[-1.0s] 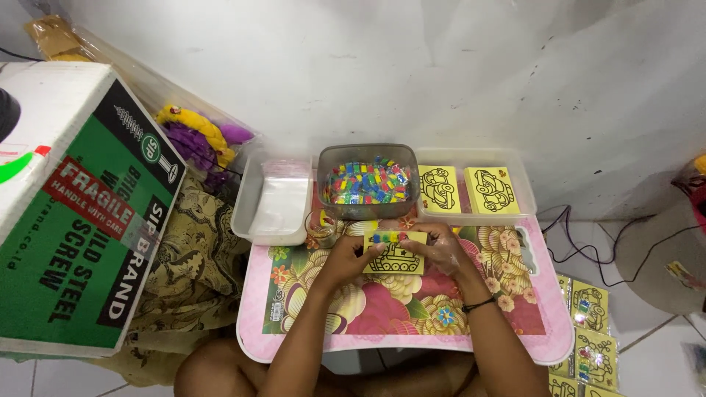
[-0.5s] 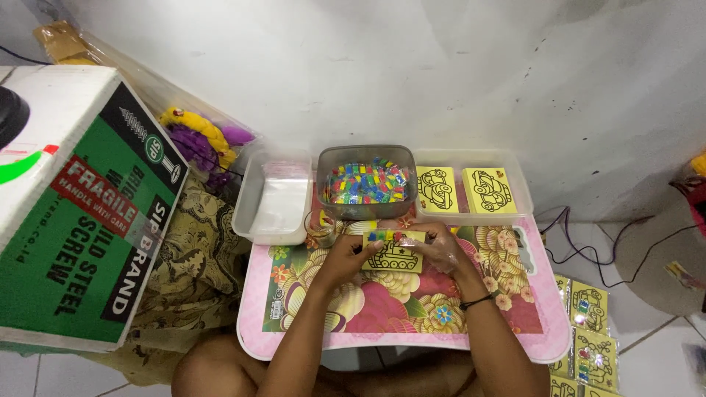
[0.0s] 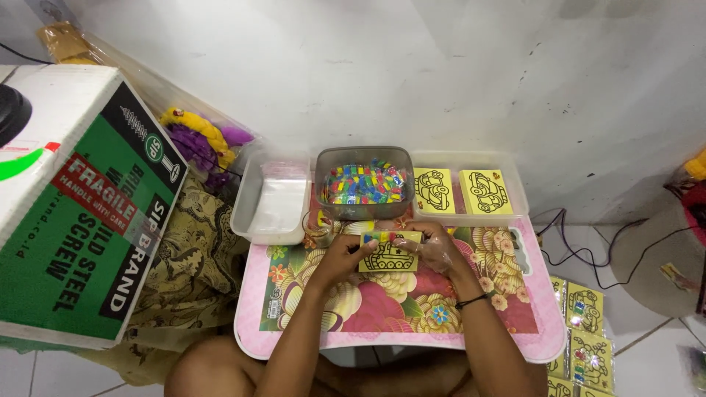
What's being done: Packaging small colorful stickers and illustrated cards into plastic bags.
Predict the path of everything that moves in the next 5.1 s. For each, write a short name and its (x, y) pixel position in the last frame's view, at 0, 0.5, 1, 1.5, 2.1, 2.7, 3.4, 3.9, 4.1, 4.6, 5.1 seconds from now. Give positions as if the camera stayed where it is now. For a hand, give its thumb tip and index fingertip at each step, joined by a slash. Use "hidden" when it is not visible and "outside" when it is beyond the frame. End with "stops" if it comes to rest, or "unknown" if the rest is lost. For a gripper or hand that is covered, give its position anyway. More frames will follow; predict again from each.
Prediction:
left hand: (375, 243)/(369, 260) (378, 247)/(372, 260) (375, 246)/(369, 260) (375, 244)/(373, 256) (376, 245)/(371, 257) (375, 242)/(375, 251) (371, 239)/(375, 244) (366, 270)/(372, 231) (362, 276)/(376, 243) (363, 269)/(369, 250) (366, 250)/(369, 246)
right hand: (397, 243)/(398, 243) (395, 246)/(395, 245) (396, 244)/(392, 242) (394, 245)/(397, 247) (397, 244)/(396, 241) (397, 243)/(399, 244) (412, 216)/(409, 210) (302, 240)/(312, 224) (314, 241)/(319, 226) (320, 236)/(317, 231) (329, 233)/(324, 229)

